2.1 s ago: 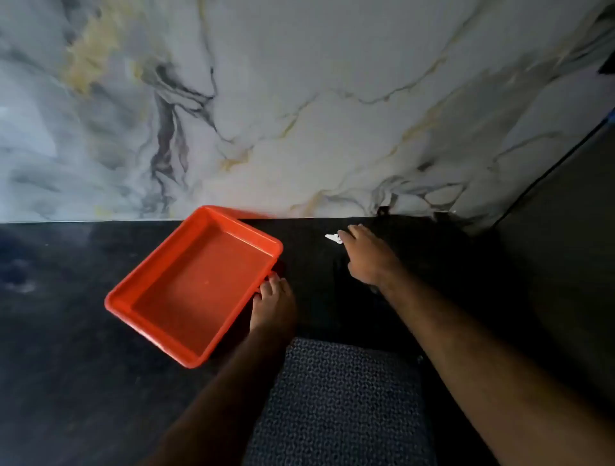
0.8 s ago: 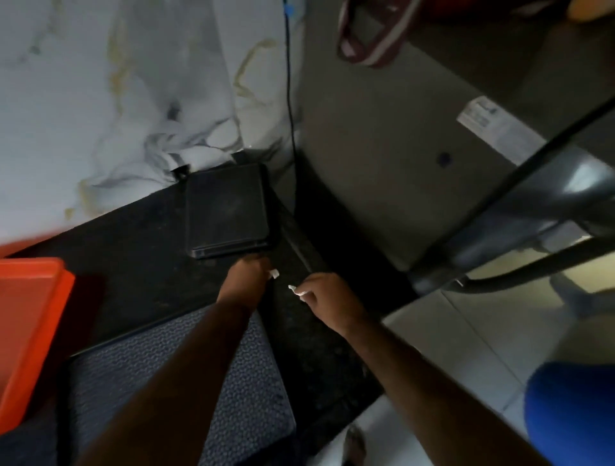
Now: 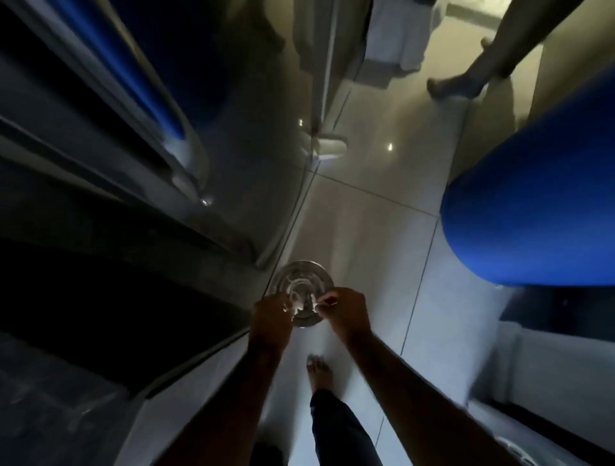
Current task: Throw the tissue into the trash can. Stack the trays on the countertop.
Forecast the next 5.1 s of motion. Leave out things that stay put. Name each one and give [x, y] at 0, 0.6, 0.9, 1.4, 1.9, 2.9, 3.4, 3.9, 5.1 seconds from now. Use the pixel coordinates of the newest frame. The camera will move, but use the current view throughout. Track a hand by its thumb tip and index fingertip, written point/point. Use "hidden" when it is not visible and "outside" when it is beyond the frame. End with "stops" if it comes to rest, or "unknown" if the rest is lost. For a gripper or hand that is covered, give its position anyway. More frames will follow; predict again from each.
left hand: [295, 310]/[294, 314] [299, 305]/[291, 302] [289, 300]/[272, 279] outside outside outside outside unknown
right hand: [319, 309]/[319, 306] [322, 307]/[328, 288] [322, 304]/[337, 261] outside outside outside outside outside outside

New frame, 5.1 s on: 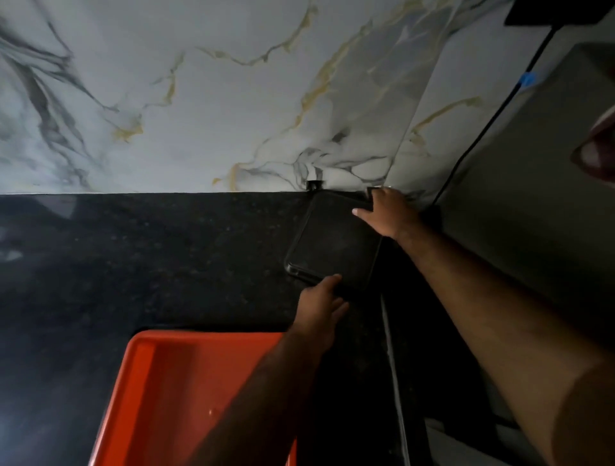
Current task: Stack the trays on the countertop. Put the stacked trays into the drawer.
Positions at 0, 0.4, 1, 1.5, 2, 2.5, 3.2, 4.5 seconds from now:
small black tray: [334, 240] [335, 241] [310, 284] [198, 431] [201, 435] [200, 448] stops
left hand: [342, 278]/[344, 280] [325, 275]/[326, 279] [215, 300]/[222, 277] [110, 425]/[119, 414] [143, 442]/[138, 432] outside outside outside
right hand: [353, 210]/[376, 196] [374, 222]/[388, 216] [388, 247]/[365, 238] [263, 416]/[273, 391] [213, 460]/[254, 413] outside outside outside

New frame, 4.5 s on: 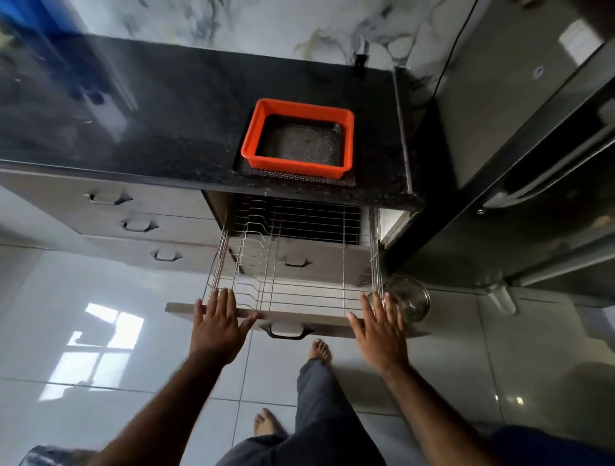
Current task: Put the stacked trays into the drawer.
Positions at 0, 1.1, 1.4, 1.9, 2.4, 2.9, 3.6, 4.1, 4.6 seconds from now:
orange plastic tray: [300, 138] [300, 137] [304, 157] [299, 252] [311, 255] [317, 252] stops
large black textured tray: [296, 159] [299, 149] [302, 166] [297, 262] [311, 260] [315, 258] stops
small black tray: [301, 141] [301, 144] [305, 164] [299, 256] [310, 258] [316, 255] stops
wire basket drawer: [291, 303] [291, 303] [291, 303] [291, 303] [291, 303] [291, 303] [291, 303] [296, 302] [299, 286]
left hand: [253, 312]/[226, 290] [238, 150]/[238, 148] [232, 174]/[233, 171] [219, 271]/[222, 265] [253, 270]/[255, 267] [260, 265]/[260, 271] [256, 264]/[241, 263] [198, 295]/[207, 314] [195, 253]/[214, 278]
right hand: [351, 316]/[365, 296] [361, 168]/[362, 162] [373, 194]/[374, 184] [368, 283]/[370, 273] [368, 277]/[365, 273] [365, 258]/[362, 277] [365, 276]/[373, 278] [432, 330]/[412, 330] [409, 277]/[397, 286]

